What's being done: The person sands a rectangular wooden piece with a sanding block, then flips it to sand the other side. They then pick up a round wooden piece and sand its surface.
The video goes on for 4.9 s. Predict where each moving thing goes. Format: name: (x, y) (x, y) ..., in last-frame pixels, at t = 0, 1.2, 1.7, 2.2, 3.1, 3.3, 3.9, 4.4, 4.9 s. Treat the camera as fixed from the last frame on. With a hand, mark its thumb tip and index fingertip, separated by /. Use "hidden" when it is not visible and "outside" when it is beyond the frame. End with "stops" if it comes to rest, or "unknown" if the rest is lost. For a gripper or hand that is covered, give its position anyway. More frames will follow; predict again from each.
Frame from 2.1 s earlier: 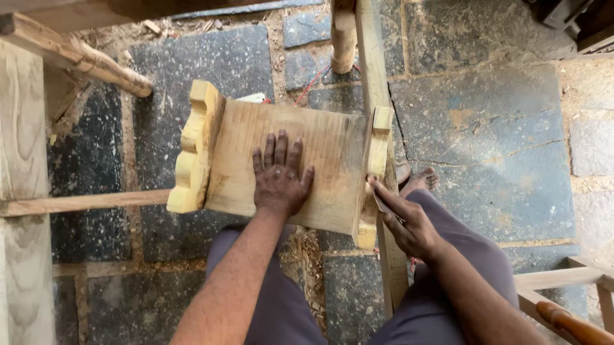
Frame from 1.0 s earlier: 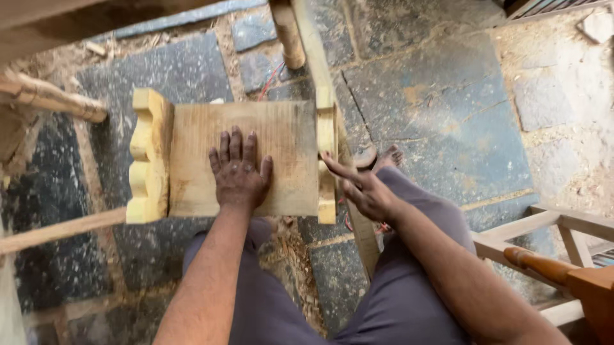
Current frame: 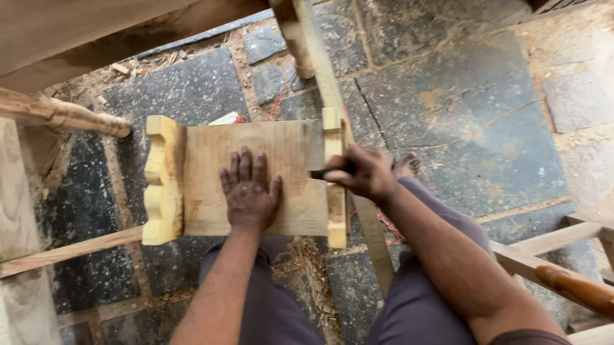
small wooden stool with scalloped legs: (249, 178) (249, 179) (249, 187) (255, 187) (248, 185) (251, 182) (287, 156) (292, 151) (250, 181)
dark folded sandpaper: (328, 172) (348, 167) (338, 128) (347, 139) (345, 154) (342, 126) (340, 128) (340, 126) (342, 146)
left hand: (278, 177)/(259, 153) (345, 175)/(321, 146) (321, 157)/(312, 136) (325, 157)/(319, 137) (320, 161)/(313, 139) (319, 156)/(313, 135) (320, 151)/(319, 122) (323, 145)/(319, 122) (316, 162)/(303, 139)
right hand: (328, 178)/(345, 169) (344, 167)/(348, 161) (342, 135)/(348, 138) (346, 136)/(355, 145) (342, 141)/(348, 153) (343, 129)/(352, 138) (344, 121)/(345, 111) (348, 145)/(344, 123) (342, 166)/(347, 138)

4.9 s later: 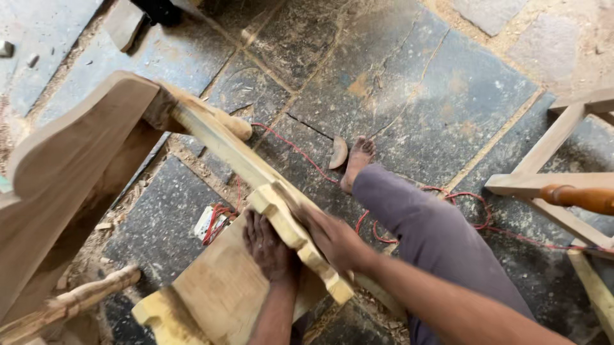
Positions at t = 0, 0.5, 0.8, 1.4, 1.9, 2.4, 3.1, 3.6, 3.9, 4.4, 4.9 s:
small wooden stool with scalloped legs: (240, 280) (240, 285) (235, 284) (236, 280) (236, 281) (238, 278) (262, 254) (270, 264) (269, 265) (267, 259) (265, 263)
dark folded sandpaper: (293, 205) (281, 201) (303, 234) (263, 191) (283, 203) (331, 252) (340, 183) (323, 210) (319, 211) (344, 166) (320, 190)
left hand: (287, 222)/(264, 211) (275, 230)/(259, 216) (276, 225)/(256, 211) (274, 227)/(252, 215) (281, 226)/(257, 211) (286, 218)/(263, 206) (298, 195)/(284, 178) (313, 220)/(291, 200) stops
right hand: (303, 222)/(293, 196) (291, 224)/(278, 204) (291, 213)/(279, 194) (277, 214)/(264, 181) (294, 218)/(279, 197) (339, 262)/(321, 229) (344, 174)/(343, 172) (323, 213)/(303, 166) (330, 224)/(303, 166) (340, 161)/(326, 136) (319, 181)/(319, 169)

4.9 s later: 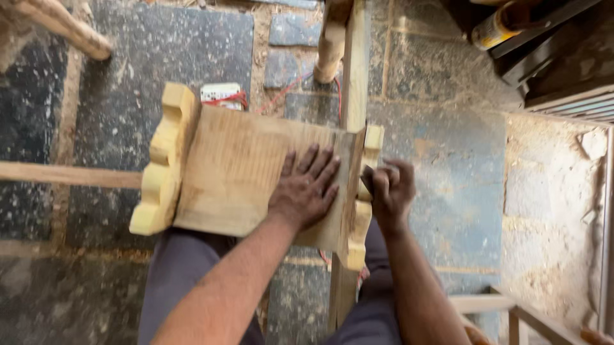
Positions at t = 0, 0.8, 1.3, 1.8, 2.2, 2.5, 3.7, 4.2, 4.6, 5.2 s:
small wooden stool with scalloped legs: (261, 177) (254, 178) (248, 177) (243, 173) (242, 173) (243, 168) (241, 173) (243, 170) (244, 172) (277, 170)
dark folded sandpaper: (368, 180) (356, 176) (352, 167) (345, 154) (337, 148) (341, 151) (333, 169) (331, 151) (325, 173) (371, 168)
left hand: (335, 188)/(336, 157) (328, 186)/(329, 156) (322, 185)/(322, 154) (316, 183)/(315, 153) (312, 181)/(313, 152) (310, 179)/(311, 150) (301, 185)/(304, 155) (295, 182)/(301, 152) (301, 185)/(306, 154) (336, 175)/(339, 147)
right hand: (379, 174)/(384, 167) (361, 167)/(368, 177) (354, 167)/(360, 171) (347, 167)/(352, 172) (345, 163)/(350, 169) (342, 161)/(351, 162) (327, 164)/(317, 167) (334, 155)/(324, 158) (323, 163)/(317, 175) (376, 179)/(373, 160)

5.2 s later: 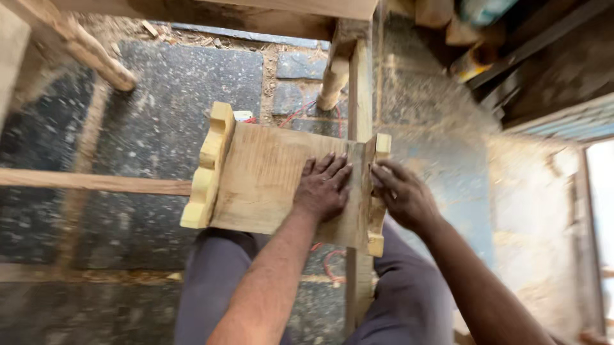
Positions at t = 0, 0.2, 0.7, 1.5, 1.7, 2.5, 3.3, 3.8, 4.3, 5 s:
small wooden stool with scalloped legs: (291, 184) (300, 181) (305, 187) (298, 182) stops
dark folded sandpaper: (377, 177) (388, 186) (395, 180) (390, 176) (430, 156) hidden (403, 179) (383, 201) (385, 203) (378, 223)
left hand: (345, 187)/(345, 163) (338, 175)/(334, 156) (345, 178)/(342, 155) (341, 180)/(338, 157) (340, 179)/(336, 157) (312, 180)/(310, 157) (334, 178)/(331, 157) stops
right hand: (382, 187)/(378, 170) (392, 193)/(379, 179) (403, 184)/(390, 174) (402, 189)/(389, 179) (428, 158)/(419, 155) (342, 182)/(339, 178) (416, 187)/(414, 178) (405, 212)/(380, 196) (398, 213)/(371, 203) (403, 231)/(382, 225)

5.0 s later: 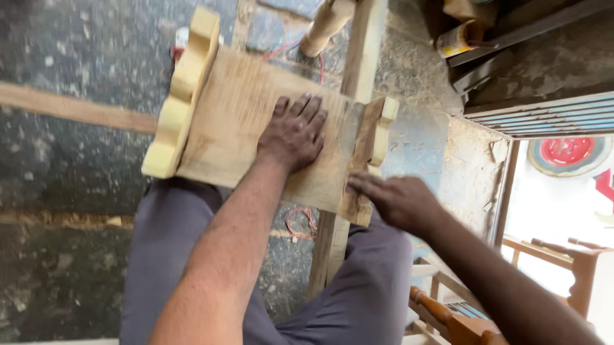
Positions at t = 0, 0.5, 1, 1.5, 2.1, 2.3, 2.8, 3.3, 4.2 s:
small wooden stool with scalloped legs: (272, 132) (255, 131) (247, 125) (248, 123) (260, 123) (263, 122) (257, 130) (252, 125) (313, 136)
dark folded sandpaper: (354, 187) (356, 165) (331, 180) (346, 138) (315, 166) (322, 137) (337, 142) (349, 107) (245, 117)
left hand: (321, 135)/(321, 107) (304, 131)/(302, 106) (289, 127)/(291, 99) (285, 122)/(288, 95) (277, 118)/(280, 90) (279, 117)/(280, 89) (281, 124)/(282, 96) (284, 131)/(284, 107) (208, 74)/(194, 50)
right hand: (378, 198)/(358, 189) (353, 181)/(360, 177) (330, 171)/(329, 165) (344, 152)/(342, 143) (320, 166)/(317, 166) (325, 160)/(320, 162) (344, 132)/(337, 135) (353, 118)/(350, 116) (245, 126)/(248, 104)

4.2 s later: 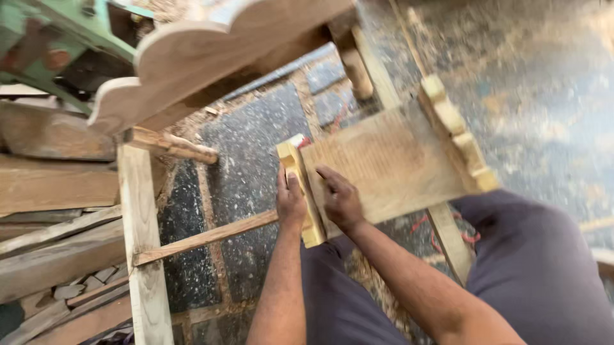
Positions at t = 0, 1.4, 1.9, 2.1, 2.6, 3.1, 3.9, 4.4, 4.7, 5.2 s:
small wooden stool with scalloped legs: (384, 163) (383, 172) (387, 169) (387, 165) (387, 163) (421, 134) (407, 144) (409, 149) (405, 150) (433, 144)
dark folded sandpaper: (323, 182) (315, 235) (307, 190) (305, 173) (318, 227) (324, 183) (333, 199) (341, 213) (337, 215) (340, 192)
left hand: (289, 171)/(279, 161) (281, 179)/(274, 166) (282, 181)/(277, 169) (288, 175)/(285, 164) (316, 236)/(302, 216) (324, 183)/(316, 165) (338, 200)/(329, 198) (340, 205)/(336, 205) (337, 202)/(337, 201) (346, 205)/(343, 207)
right hand: (327, 188)/(321, 173) (304, 222)/(306, 197) (304, 216)/(309, 187) (300, 186)/(303, 162) (351, 255)/(340, 227) (360, 154)/(358, 143) (342, 162)/(339, 148) (347, 167)/(343, 149) (343, 177)/(340, 152) (362, 165)/(360, 139)

